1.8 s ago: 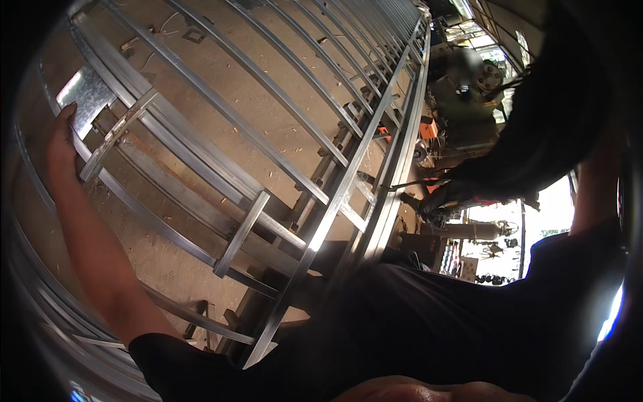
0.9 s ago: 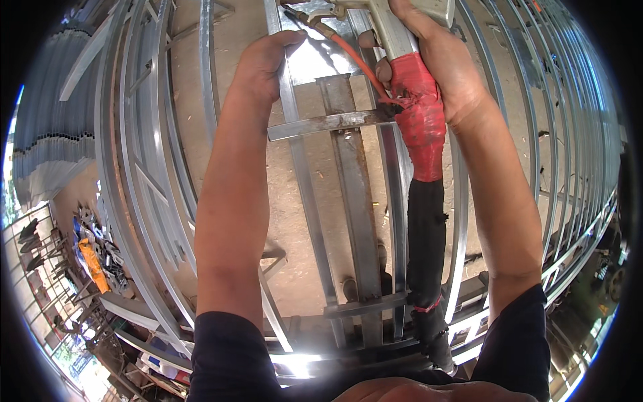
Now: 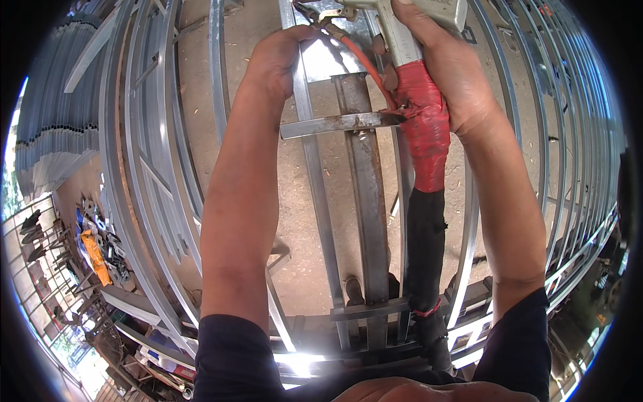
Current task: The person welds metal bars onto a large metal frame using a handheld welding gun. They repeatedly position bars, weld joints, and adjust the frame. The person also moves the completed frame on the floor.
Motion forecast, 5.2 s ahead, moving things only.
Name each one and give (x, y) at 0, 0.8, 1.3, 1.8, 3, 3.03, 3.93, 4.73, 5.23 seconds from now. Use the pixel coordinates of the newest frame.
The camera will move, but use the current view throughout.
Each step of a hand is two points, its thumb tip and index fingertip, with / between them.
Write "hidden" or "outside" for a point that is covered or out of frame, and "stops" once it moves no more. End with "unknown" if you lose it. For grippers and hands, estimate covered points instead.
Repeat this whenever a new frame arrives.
welding gun with red-taped handle: (408, 55) (409, 60) (416, 62) (437, 63) (413, 68) (412, 68) (481, 98) (461, 124) (454, 131)
left hand: (308, 29)/(315, 32) (312, 29)/(317, 30) (311, 28)/(316, 29) (312, 30)/(316, 33) (307, 31)/(314, 36) (307, 30)/(315, 36) (310, 30)/(311, 35) (307, 27)/(308, 32) (298, 34)/(301, 32)
right hand: outside/(371, 15) (399, 5)/(370, 22) outside/(373, 8) outside/(394, 5) (407, 4)/(375, 16) (405, 4)/(374, 16) (484, 32)/(449, 47) (472, 90)/(437, 125) (454, 93)/(425, 116)

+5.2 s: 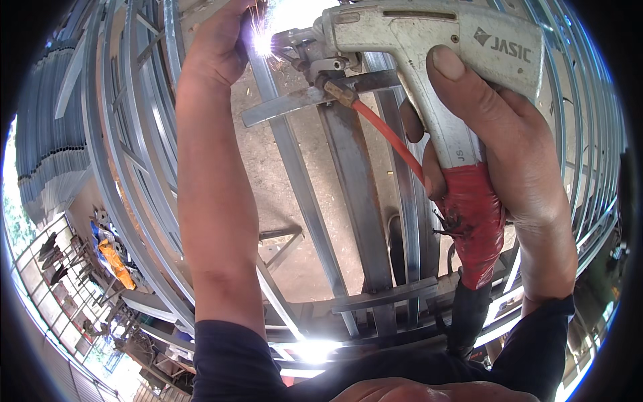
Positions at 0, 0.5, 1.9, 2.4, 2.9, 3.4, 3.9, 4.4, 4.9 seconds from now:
welding gun with red-taped handle: (442, 90) (441, 91) outside outside outside outside outside (245, 34) (387, 104)
left hand: (251, 11)/(258, 8) outside outside outside outside outside outside outside outside
right hand: (431, 36)/(404, 76) (407, 41)/(405, 77) unknown

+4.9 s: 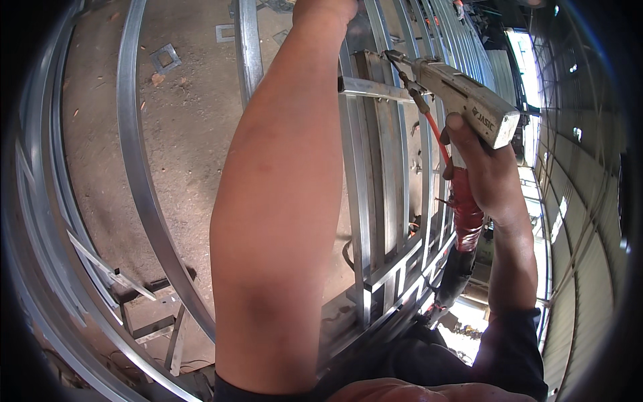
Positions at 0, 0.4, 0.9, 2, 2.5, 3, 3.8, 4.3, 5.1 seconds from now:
welding gun with red-taped handle: (462, 106) (457, 102) (457, 104) (465, 111) (531, 180) (514, 270) (512, 349) outside outside
metal spacer jig with two crossbars: (386, 176) (386, 176) (386, 176) (386, 176) (386, 176) (386, 176) (452, 328) (439, 334) (405, 378)
left hand: (340, 3)/(334, 9) (359, 4)/(344, 11) (347, 1)/(346, 6) outside outside (396, 180)/(353, 141) (446, 343)/(446, 318) (423, 355)/(430, 336) (395, 390)/(398, 379)
right hand: (452, 116)/(446, 114) (439, 117)/(436, 120) (434, 119)/(437, 114) (441, 127)/(445, 124) (548, 220)/(522, 195) (496, 277)/(483, 274) (503, 347)/(498, 337) outside outside

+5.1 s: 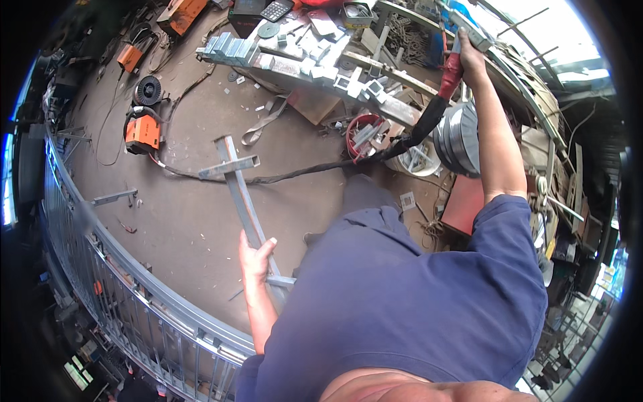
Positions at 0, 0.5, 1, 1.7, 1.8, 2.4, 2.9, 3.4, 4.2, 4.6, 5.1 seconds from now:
welding gun with red-taped handle: (462, 40) (425, 61) (422, 82) (421, 81) (421, 81) (420, 80) (420, 80) (420, 80) hidden hidden hidden
metal spacer jig with two crossbars: (246, 211) (287, 188) (295, 171) (326, 42) (357, 31) (419, 34) (411, 41) (431, 58) (411, 57) (405, 38) hidden
left hand: (273, 240)/(258, 227) (314, 213)/(298, 205) (320, 189)/(295, 185) (342, 76)/(312, 59) (362, 74)/(334, 48) (308, 211)/(297, 216) (345, 229)/(337, 236) (352, 228)/(346, 236) (355, 254)/(358, 254) (358, 247)/(359, 251) (365, 249)/(365, 250)
right hand: (459, 28)/(450, 37) (421, 61)/(420, 71) (422, 86)/(418, 94) (350, 16)/(335, 14) (357, 14)/(352, 23) (427, 23)/(427, 29) (416, 31)/(426, 40) (419, 53)/(431, 52) (420, 47)/(427, 48) (394, 53)/(398, 55) (310, 136)/(304, 131)

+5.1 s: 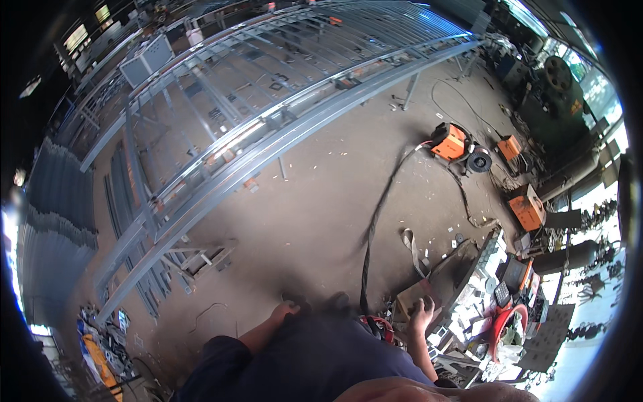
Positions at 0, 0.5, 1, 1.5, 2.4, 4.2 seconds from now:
left hand: (300, 307)/(294, 304) (247, 331)/(249, 330) (230, 347)/(233, 343) (201, 370)/(204, 369) (153, 387)/(158, 389) (98, 212)/(100, 215)
right hand: (421, 299)/(424, 295) (294, 297)/(298, 289) (237, 299)/(239, 303) (177, 308)/(182, 306) (92, 321)/(91, 315) (110, 253)/(117, 260)

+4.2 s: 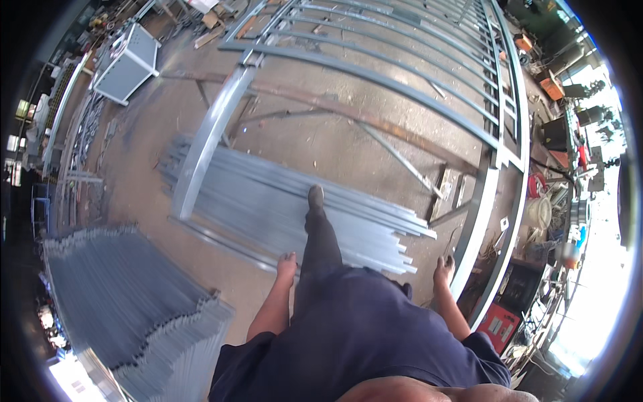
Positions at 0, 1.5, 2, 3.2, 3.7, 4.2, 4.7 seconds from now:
large barred metal gate frame: (412, 35) (408, 37) (405, 27) (404, 21) (407, 22) (401, 19) (401, 18)
left hand: (291, 252)/(287, 253) (290, 68)/(297, 74) (297, 65)/(308, 68) (293, 67)/(306, 69) (292, 64)/(305, 68) (291, 55)/(304, 59) (290, 48)/(302, 54)
right hand: (438, 256)/(448, 254) (462, 137)/(452, 136) (482, 151)/(473, 147) (483, 153)/(469, 150) (486, 153)/(472, 150) (485, 153)/(471, 148) (487, 148)/(474, 145)

